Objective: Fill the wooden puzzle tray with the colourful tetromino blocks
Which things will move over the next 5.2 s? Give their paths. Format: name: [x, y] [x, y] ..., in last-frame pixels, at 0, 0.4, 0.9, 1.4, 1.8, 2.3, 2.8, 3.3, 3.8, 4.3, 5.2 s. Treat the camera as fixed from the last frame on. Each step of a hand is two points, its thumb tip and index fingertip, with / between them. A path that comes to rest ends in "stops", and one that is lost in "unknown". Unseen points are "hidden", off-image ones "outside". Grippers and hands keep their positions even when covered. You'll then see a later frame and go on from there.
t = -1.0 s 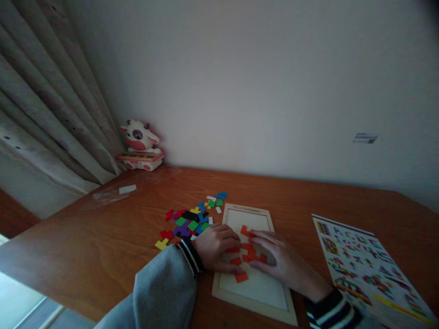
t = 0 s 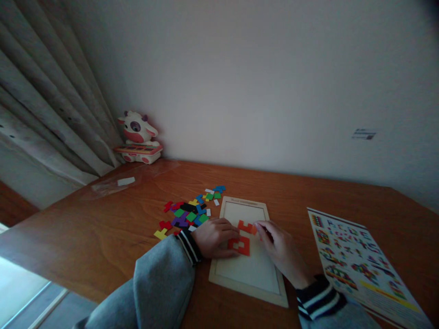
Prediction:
orange notched block: [233, 246] [234, 249] [237, 254] [240, 254] [240, 250] [244, 250] [244, 251] [242, 252] [243, 250] [242, 254] [244, 266]
orange notched block: [244, 246] [246, 246] [248, 248] [248, 248] [249, 247] [252, 247] [252, 247] [249, 247] [250, 246] [249, 249] [253, 260]
orange notched block: hidden hidden hidden hidden hidden [236, 230] [237, 230] [238, 229] [239, 229] [240, 232] [242, 239]
left hand: [240, 257]/[243, 240] [233, 259]/[242, 244] [238, 262]/[242, 248] [241, 265]/[249, 248] [237, 239]/[241, 234] [237, 237]/[234, 233] [234, 239]/[246, 235] [235, 238]/[248, 235] [236, 238]/[243, 235] [240, 247]/[245, 236] [243, 264]/[249, 255]
right hand: [258, 228]/[253, 227] [256, 235]/[247, 232] [247, 246]/[244, 236] [245, 248]/[243, 235] [242, 256]/[244, 236] [244, 260]/[245, 239] [244, 260]/[244, 235] [242, 262]/[242, 234] [242, 259]/[242, 233] [252, 232]/[246, 235] [249, 239]/[247, 230]

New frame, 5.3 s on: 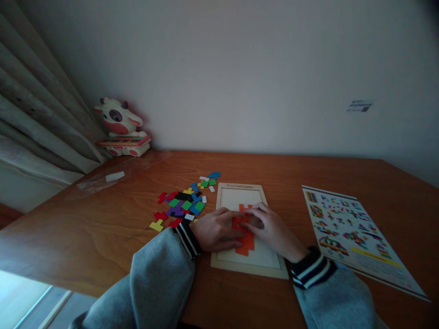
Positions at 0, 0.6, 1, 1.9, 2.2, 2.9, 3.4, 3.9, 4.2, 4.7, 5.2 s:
orange notched block: [245, 209] [245, 207] [251, 209] [241, 204] [238, 204] [234, 203] [230, 204] [233, 206] [234, 207] [235, 211] [235, 212]
orange notched block: [241, 248] [243, 249] [243, 246] [244, 247] [244, 247] [243, 245] [243, 245] [243, 245] [244, 246] [246, 256] [245, 256]
orange notched block: [250, 241] [251, 242] [251, 238] [252, 239] [252, 239] [251, 231] [251, 231] [251, 231] [252, 233] [254, 245] [254, 249]
orange notched block: [238, 223] [243, 222] [242, 219] [243, 220] [241, 220] [238, 223] [238, 223] [239, 224] [240, 223] [241, 231] [243, 232]
left hand: [240, 247]/[246, 238] [242, 248]/[247, 237] [241, 244]/[246, 234] [241, 245]/[247, 235] [242, 242]/[247, 232] [233, 218]/[234, 213] [232, 216]/[233, 214] [234, 220]/[236, 216] [238, 231]/[238, 218] [241, 242]/[243, 227] [240, 233]/[242, 230]
right hand: [244, 223]/[242, 215] [252, 213]/[242, 206] [253, 213]/[247, 209] [252, 214]/[240, 198] [249, 215]/[240, 199] [246, 242]/[241, 219] [247, 242]/[241, 221] [246, 244]/[241, 221] [247, 243]/[243, 221] [247, 253]/[242, 226] [249, 237]/[243, 222]

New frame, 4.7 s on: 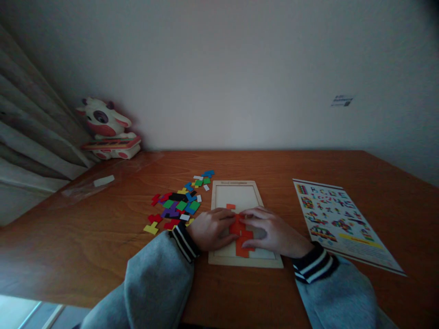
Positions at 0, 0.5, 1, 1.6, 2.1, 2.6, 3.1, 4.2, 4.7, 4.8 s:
red zigzag block: [165, 197] [165, 197] [165, 197] [165, 197] [182, 194] [200, 190] [239, 208] [237, 210] stops
left hand: [237, 238]/[239, 223] [235, 230]/[238, 226] [239, 251]/[238, 225] [236, 231]/[234, 219] [172, 198]/[173, 198] [200, 193]/[203, 187] [236, 219]/[236, 210] [235, 230]/[235, 221] stops
right hand: [244, 248]/[238, 223] [245, 233]/[239, 218] [244, 238]/[241, 217] [245, 232]/[240, 218] [246, 228]/[240, 218] [246, 220]/[243, 211] [243, 204]/[243, 201] [248, 245]/[241, 215] [247, 220]/[242, 209] [246, 221]/[241, 210]

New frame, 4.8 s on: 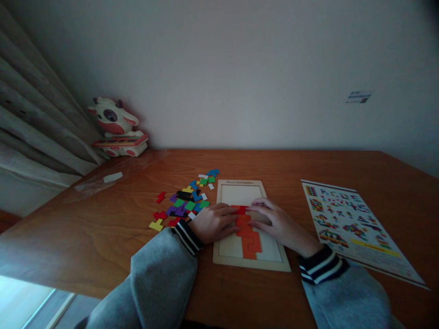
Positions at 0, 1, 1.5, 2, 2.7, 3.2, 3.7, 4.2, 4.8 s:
right hand: [251, 221]/[246, 210] [250, 221]/[247, 209] [251, 222]/[247, 214] [250, 222]/[247, 216] [250, 223]/[245, 218] [250, 223]/[245, 219] [249, 224]/[244, 219] [249, 224]/[241, 220] [249, 222]/[241, 211]

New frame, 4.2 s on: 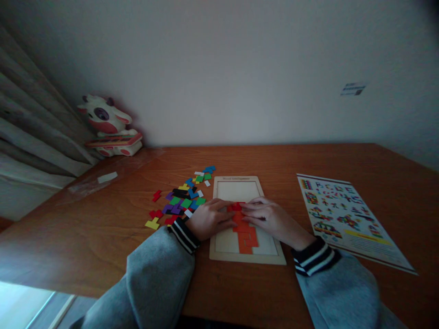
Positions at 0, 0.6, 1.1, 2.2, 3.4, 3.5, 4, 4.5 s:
left hand: [236, 225]/[236, 217] [237, 226]/[238, 216] [236, 225]/[238, 216] [240, 236]/[239, 215] [237, 226]/[239, 215] [237, 227]/[239, 215] [238, 236]/[241, 215] [227, 216]/[230, 206]
right hand: [245, 220]/[237, 216] [245, 218]/[237, 207] [244, 218]/[237, 202] [250, 234]/[244, 204] [249, 217]/[245, 205] [249, 218]/[246, 205] [256, 212]/[253, 198] [249, 227]/[241, 209]

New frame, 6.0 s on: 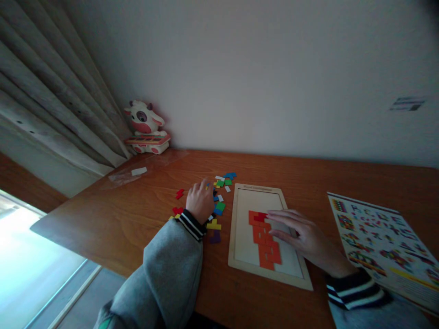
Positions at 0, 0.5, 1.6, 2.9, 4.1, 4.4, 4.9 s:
orange notched block: [252, 218] [252, 218] [252, 217] [240, 217] stops
orange notched block: [266, 262] [266, 262] [266, 261] [249, 257] stops
orange notched block: [276, 254] [276, 254] [275, 252] [259, 251] stops
orange notched block: [259, 235] [259, 235] [258, 234] [244, 232] stops
red zigzag block: [260, 217] [260, 217] [260, 217] [248, 216] stops
left hand: [211, 193]/[215, 184] [188, 194]/[190, 197] [238, 220]/[243, 214] [236, 236]/[243, 212] [246, 235]/[246, 213] [246, 230]/[246, 214] [220, 202]/[223, 197]
right hand: [273, 232]/[266, 218] [279, 222]/[274, 213] [274, 261]/[261, 225] [250, 250]/[242, 228] [258, 231]/[252, 227] [258, 231]/[252, 226] [263, 226]/[255, 222]

